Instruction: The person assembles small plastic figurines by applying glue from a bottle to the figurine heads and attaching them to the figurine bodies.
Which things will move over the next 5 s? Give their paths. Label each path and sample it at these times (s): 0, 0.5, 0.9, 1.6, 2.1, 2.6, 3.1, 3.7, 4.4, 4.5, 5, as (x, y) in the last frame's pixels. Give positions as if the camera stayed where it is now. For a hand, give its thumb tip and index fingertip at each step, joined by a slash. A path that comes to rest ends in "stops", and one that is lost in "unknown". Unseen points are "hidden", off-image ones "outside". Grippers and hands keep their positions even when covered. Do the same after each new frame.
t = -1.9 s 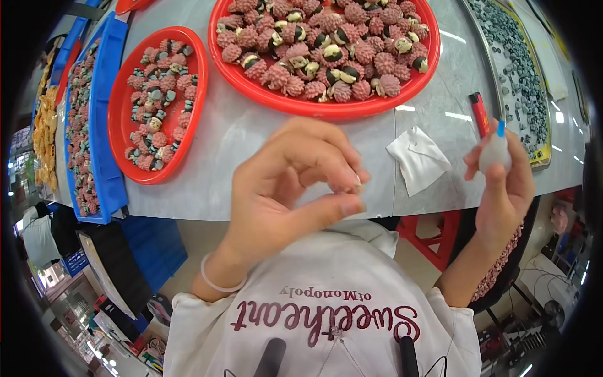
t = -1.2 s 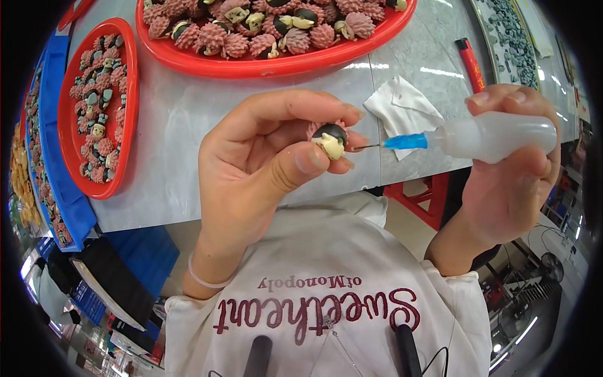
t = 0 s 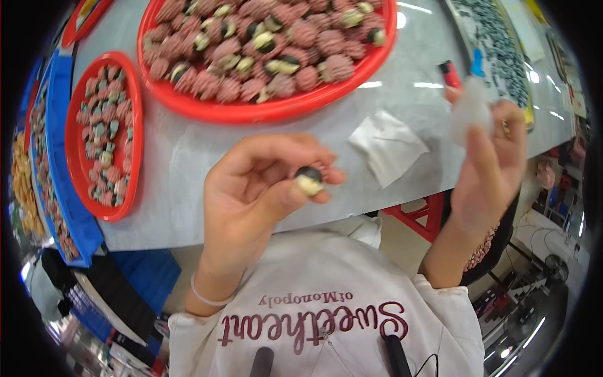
glue bottle with blue nozzle: (471, 108) (422, 91) (422, 91) (422, 91) (422, 91) (422, 91) (422, 91) (422, 91) (422, 91) (422, 91) (472, 165)
pink-haired figurine head: (310, 179) (290, 179) (302, 175) (313, 182) (318, 198) (318, 202) (318, 200) (106, 155) hidden hidden hidden
grey-blue figurine body: hidden hidden (497, 78) (443, 188) (404, 178) (347, 202) (337, 199) (99, 168) hidden hidden hidden
pink-haired figurine head: hidden hidden hidden hidden hidden hidden hidden hidden (230, 78) (290, 166) (326, 190)
left hand: (301, 197)/(308, 156) (285, 184)/(276, 155) (301, 182)/(291, 155) (305, 194)/(304, 156) (311, 217)/(312, 156) (308, 225)/(304, 168) (317, 231)/(307, 180) (99, 162)/(96, 134) (273, 96)/(265, 72) (313, 188)/(311, 140) (321, 209)/(327, 157)
right hand: (478, 124)/(492, 103) (485, 97)/(494, 78) (502, 80)/(506, 76) (456, 200)/(450, 170) (415, 193)/(409, 156) (348, 221)/(371, 192) (352, 199)/(362, 197) (404, 229)/(423, 170) (459, 122)/(476, 92) (431, 110)/(444, 77) (502, 182)/(473, 120)

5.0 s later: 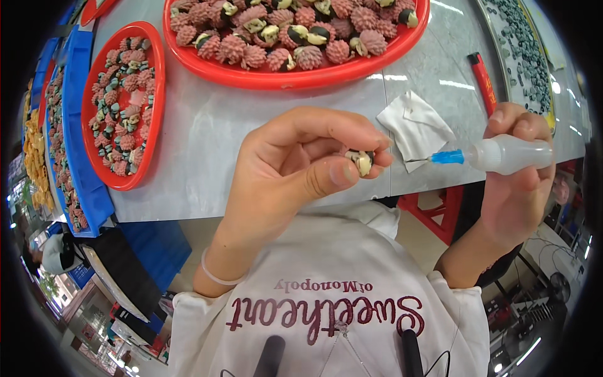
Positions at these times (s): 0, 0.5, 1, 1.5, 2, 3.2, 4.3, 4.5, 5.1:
glue bottle with blue nozzle: (504, 154) (496, 163) (493, 216) (525, 157) (460, 75) stops
pink-haired figurine head: (360, 161) (362, 157) (364, 156) (361, 151) (346, 155) (354, 159) (359, 165) (359, 167) (367, 166)
grey-blue figurine body: hidden hidden hidden hidden hidden (552, 98) (418, 155) (404, 164) (396, 170)
left hand: (355, 178)/(362, 130) (366, 176)/(361, 123) (366, 179)/(361, 127) (364, 168)/(354, 123) (345, 176)/(335, 131) (349, 173)/(345, 137) (355, 175)/(347, 125) (358, 181)/(348, 128) (357, 178)/(356, 131)
right hand: (531, 175)/(504, 113) (540, 194)/(519, 109) (514, 260)/(544, 177) (545, 201)/(539, 130) (443, 91)/(472, 61) (562, 106)/(559, 89) (431, 173)/(438, 124) (395, 193)/(430, 152) (406, 181)/(401, 171)

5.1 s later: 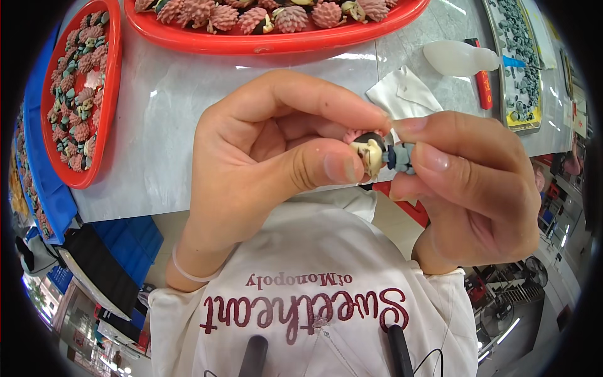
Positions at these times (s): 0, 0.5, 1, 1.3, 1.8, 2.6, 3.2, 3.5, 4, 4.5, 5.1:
glue bottle with blue nozzle: (458, 58) (458, 58) (458, 58) (458, 58) (458, 58) (458, 58) (458, 58) (458, 58) (458, 58) (458, 58) (537, 133)
pink-haired figurine head: (367, 153) (365, 152) (363, 147) (362, 147) (364, 149) (342, 130) (342, 133) (79, 104) hidden hidden hidden
grey-blue figurine body: (400, 157) (396, 155) (390, 151) (387, 150) (385, 156) (316, 157) (312, 159) (69, 132) hidden hidden hidden
pink-haired figurine head: hidden hidden hidden hidden hidden hidden hidden hidden hidden (238, 13) (361, 151)
left hand: (365, 172)/(348, 107) (366, 167)/(350, 105) (365, 162)/(353, 104) (368, 163)/(353, 104) (362, 157)/(349, 107) (327, 198)/(333, 83) (319, 213)/(325, 78) (77, 125)/(75, 80) outside (271, 40)/outside (351, 172)/(347, 106)
right hand: (406, 169)/(416, 161) (389, 162)/(400, 142) (382, 159)/(403, 134) (371, 161)/(389, 139) (379, 180)/(425, 166) (409, 156)/(468, 149) (416, 115)/(438, 113) (430, 125)/(444, 123) (420, 120)/(439, 120) (482, 95)/(506, 82) (511, 154)/(516, 97)

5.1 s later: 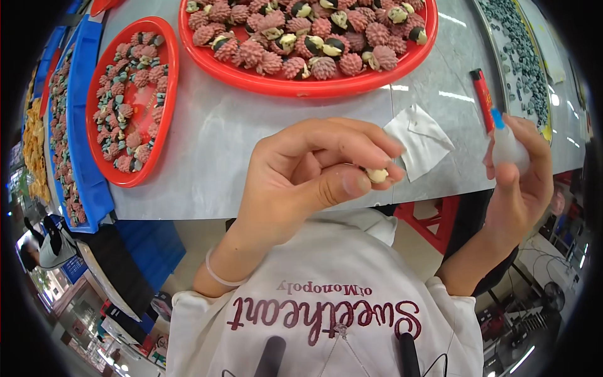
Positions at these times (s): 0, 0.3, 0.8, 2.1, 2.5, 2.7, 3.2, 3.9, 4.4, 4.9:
glue bottle with blue nozzle: (509, 151) (517, 180) (503, 164) (496, 110) (462, 95) (466, 99) stops
pink-haired figurine head: (376, 173) (376, 172) (368, 169) (376, 161) (358, 166) (369, 165) (375, 163) (381, 165) (380, 167) (382, 172)
grey-blue figurine body: hidden hidden hidden hidden hidden hidden (529, 98) (500, 160) (465, 167) (408, 182)
left hand: (368, 187)/(368, 140) (370, 181)/(373, 128) (367, 185)/(368, 129) (372, 174)/(377, 135) (347, 171)/(352, 140) (362, 172)/(364, 141) (373, 167)/(367, 141) (387, 174)/(382, 134) (384, 176)/(378, 133) (382, 184)/(372, 138)
right hand: (503, 173)/(513, 122) (525, 255)/(531, 148) (544, 195)/(516, 113) (496, 122)/(518, 109) (439, 110)/(464, 76) (544, 107)/(546, 94) (534, 98)/(535, 96) (515, 165)/(496, 139) (482, 177)/(465, 146) (394, 208)/(434, 180)

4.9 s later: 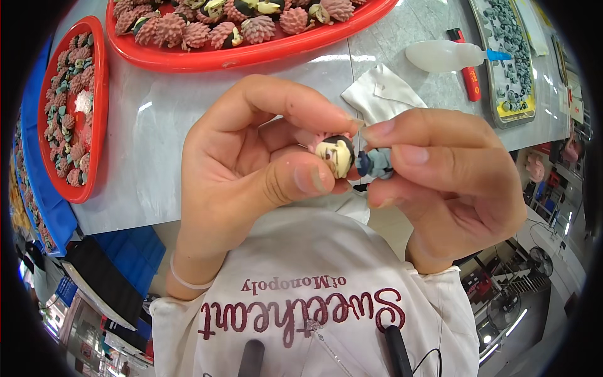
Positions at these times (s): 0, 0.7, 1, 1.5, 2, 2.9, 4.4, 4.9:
glue bottle with blue nozzle: (443, 56) (443, 56) (443, 56) (443, 56) (443, 56) (465, 63) (477, 202) (504, 99)
pink-haired figurine head: (333, 155) (328, 149) (218, 135) hidden hidden hidden hidden hidden
grey-blue figurine body: (375, 163) (356, 151) (243, 156) hidden hidden hidden hidden hidden
pink-haired figurine head: hidden hidden hidden hidden hidden (306, 129) (323, 135) (331, 129)
left hand: (326, 178)/(320, 107) (338, 175)/(322, 123) (251, 213)/(236, 67) (83, 79)/(66, 56) unknown
right hand: (358, 198)/(413, 161) (353, 164)/(384, 153) (373, 212)/(411, 150) (425, 143)/(439, 106) (472, 136)/(481, 117) (452, 83)/(461, 52) (491, 287)/(540, 172) (508, 124)/(506, 87)

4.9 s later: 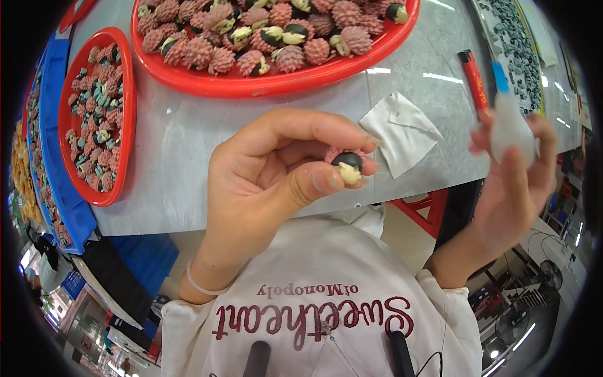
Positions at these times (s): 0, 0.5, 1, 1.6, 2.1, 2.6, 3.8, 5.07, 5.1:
glue bottle with blue nozzle: (510, 130) (470, 63) (463, 69) stops
pink-haired figurine head: (346, 166) (335, 178) (343, 176) (346, 177) (345, 184) (342, 203) (341, 199) hidden hidden
grey-blue figurine body: hidden hidden hidden (521, 82) (538, 93) (465, 158) (364, 199) hidden hidden
left hand: (349, 177)/(344, 131) (325, 192)/(323, 150) (335, 187)/(330, 150) (338, 187)/(341, 149) (337, 195)/(344, 153) (344, 223)/(338, 161) (342, 244)/(332, 173) (104, 120)/(100, 77) (101, 122)/(99, 78)
right hand: (514, 153)/(514, 114) (462, 78)/(469, 45) (506, 98)/(509, 65) (527, 90)/(526, 83) (542, 99)/(544, 91) (482, 168)/(479, 135) (366, 205)/(394, 202) (424, 159)/(431, 145) (423, 158)/(428, 145)

